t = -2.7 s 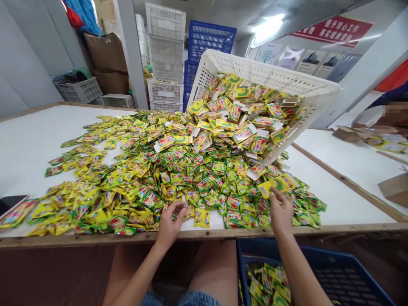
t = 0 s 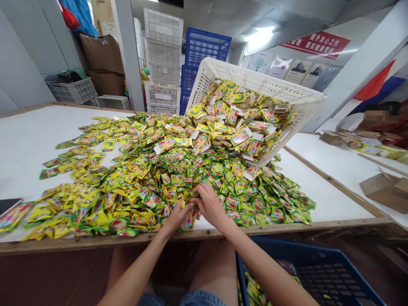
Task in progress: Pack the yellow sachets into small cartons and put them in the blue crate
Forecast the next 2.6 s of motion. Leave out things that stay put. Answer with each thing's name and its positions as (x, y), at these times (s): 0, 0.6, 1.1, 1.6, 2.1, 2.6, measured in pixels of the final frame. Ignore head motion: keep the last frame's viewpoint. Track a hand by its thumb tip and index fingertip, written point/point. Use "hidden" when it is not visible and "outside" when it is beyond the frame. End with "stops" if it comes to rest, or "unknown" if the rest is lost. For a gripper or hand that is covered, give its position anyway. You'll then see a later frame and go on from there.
left hand: (195, 203)/(196, 208) (197, 209)/(194, 200) (193, 211)/(189, 201) (184, 209)/(185, 203) (186, 206)/(186, 206) (185, 210)/(186, 207)
right hand: (196, 198)/(193, 196) (194, 202)/(193, 201) (196, 209)/(195, 202) (194, 205)/(191, 201) (191, 205)/(189, 206) (192, 209)/(189, 207)

